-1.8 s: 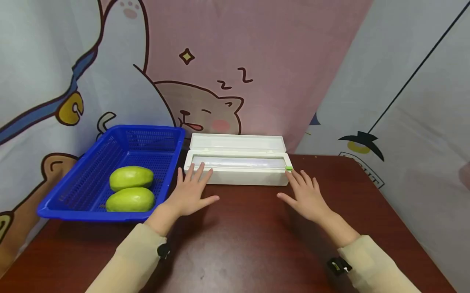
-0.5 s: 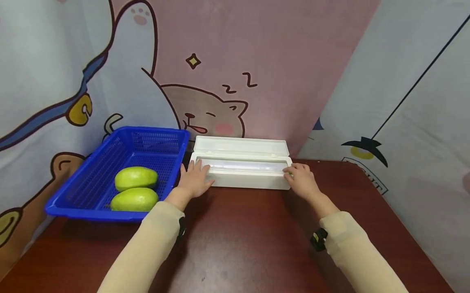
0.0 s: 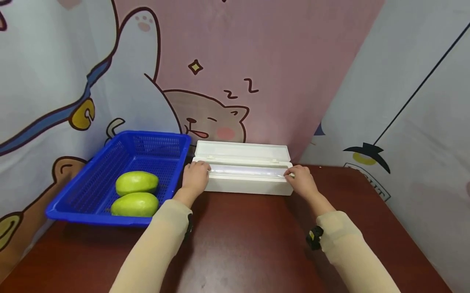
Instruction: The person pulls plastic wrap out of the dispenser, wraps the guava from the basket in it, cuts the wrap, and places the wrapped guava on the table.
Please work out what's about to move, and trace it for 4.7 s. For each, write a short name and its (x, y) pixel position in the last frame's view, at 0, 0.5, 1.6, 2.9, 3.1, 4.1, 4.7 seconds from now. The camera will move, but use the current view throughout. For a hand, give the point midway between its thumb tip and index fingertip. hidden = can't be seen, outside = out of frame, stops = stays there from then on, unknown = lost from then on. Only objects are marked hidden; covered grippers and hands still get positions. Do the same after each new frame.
clear plastic wrap: (248, 173) (247, 173) (244, 171) (245, 168) (245, 168) (245, 164) (246, 159)
left hand: (214, 171) (214, 168) (213, 162) (210, 160) (212, 158) (210, 150) (208, 144)
right hand: (291, 177) (291, 175) (287, 171) (289, 162) (287, 161) (291, 152) (296, 147)

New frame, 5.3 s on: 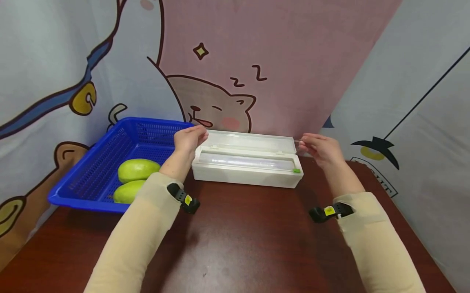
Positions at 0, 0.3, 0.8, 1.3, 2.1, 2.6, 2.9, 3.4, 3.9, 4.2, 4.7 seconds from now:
clear plastic wrap: (251, 148) (251, 146) (252, 145) (252, 144) (249, 145) (249, 138) (251, 133) (252, 130) (253, 141) (253, 147) (252, 167)
left hand: (210, 128) (208, 125) (206, 123) (204, 120) (194, 117) (197, 108) (196, 100) (193, 92) (203, 123) (202, 133) (202, 164)
right hand: (308, 137) (311, 136) (316, 132) (321, 131) (326, 131) (328, 120) (331, 112) (341, 109) (330, 129) (336, 141) (336, 169)

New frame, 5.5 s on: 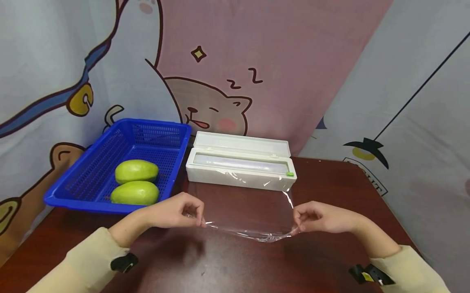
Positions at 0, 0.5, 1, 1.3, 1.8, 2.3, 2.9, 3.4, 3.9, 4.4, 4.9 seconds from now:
clear plastic wrap: (244, 208) (240, 209) (240, 214) (239, 216) stops
green guava: (137, 171) (137, 171) (137, 171) (137, 171) (137, 171) (137, 171) (137, 171) (137, 171) (137, 171) (127, 170) (125, 169)
left hand: (204, 226) (205, 233) (209, 233) (209, 231) (210, 225) (218, 218) (190, 167) (152, 155) (137, 163) (133, 166) (133, 169)
right hand: (307, 230) (298, 240) (292, 249) (289, 243) (291, 229) (292, 206) (281, 221) (279, 228) (280, 232) (278, 232) (276, 230)

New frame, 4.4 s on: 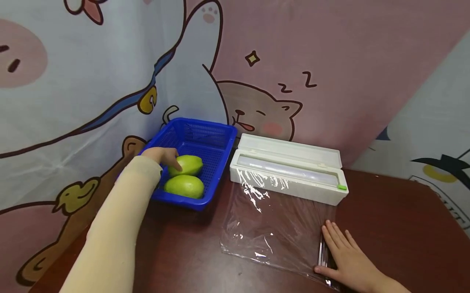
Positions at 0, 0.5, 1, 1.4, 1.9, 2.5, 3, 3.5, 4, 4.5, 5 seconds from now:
green guava: (186, 165) (184, 165) (178, 165) (182, 162) (191, 153) (214, 142) (241, 145) (272, 161) (289, 181) (289, 202) (284, 217)
left hand: (184, 162) (184, 164) (180, 163) (185, 159) (191, 151) (213, 139) (238, 142) (268, 157) (284, 178) (286, 199) (281, 214)

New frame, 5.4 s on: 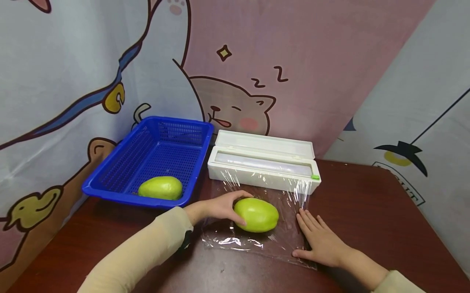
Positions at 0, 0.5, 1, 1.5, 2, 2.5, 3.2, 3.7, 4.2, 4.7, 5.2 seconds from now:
clear plastic wrap: (257, 218) (257, 218) (259, 217) (258, 216) (259, 210) (260, 208) (260, 207) (261, 204) (260, 199) stops
green guava: (256, 215) (255, 216) (255, 215) (258, 220) (257, 220) (258, 220) (257, 215) (257, 209) (256, 206) (255, 204) (254, 201)
left hand: (255, 212) (255, 212) (254, 212) (254, 209) (259, 216) (257, 231) (260, 214) (259, 208) (259, 202) (257, 199) (255, 195)
right hand: (299, 234) (308, 232) (301, 263) (302, 254) (302, 239) (305, 235) (309, 227) (307, 221) (276, 234) (273, 217) (271, 206)

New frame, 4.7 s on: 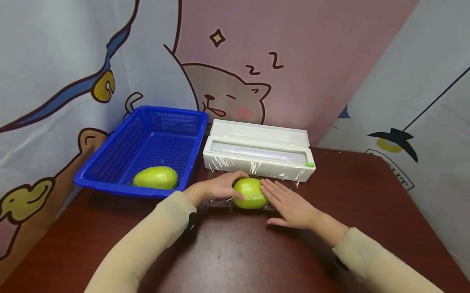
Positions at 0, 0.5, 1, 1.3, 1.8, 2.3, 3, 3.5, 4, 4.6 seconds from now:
clear plastic wrap: (255, 187) (254, 186) (254, 185) (255, 183) (255, 183) (255, 181) (255, 178) stops
green guava: (250, 193) (250, 190) (251, 189) (251, 187) (252, 187) (253, 184) (254, 180) stops
left hand: (252, 188) (250, 184) (249, 203) (245, 197) (246, 185) (249, 179) (250, 173) (249, 182) (254, 178) (253, 178)
right hand: (268, 206) (267, 195) (268, 191) (268, 190) (269, 189) (268, 185) stops

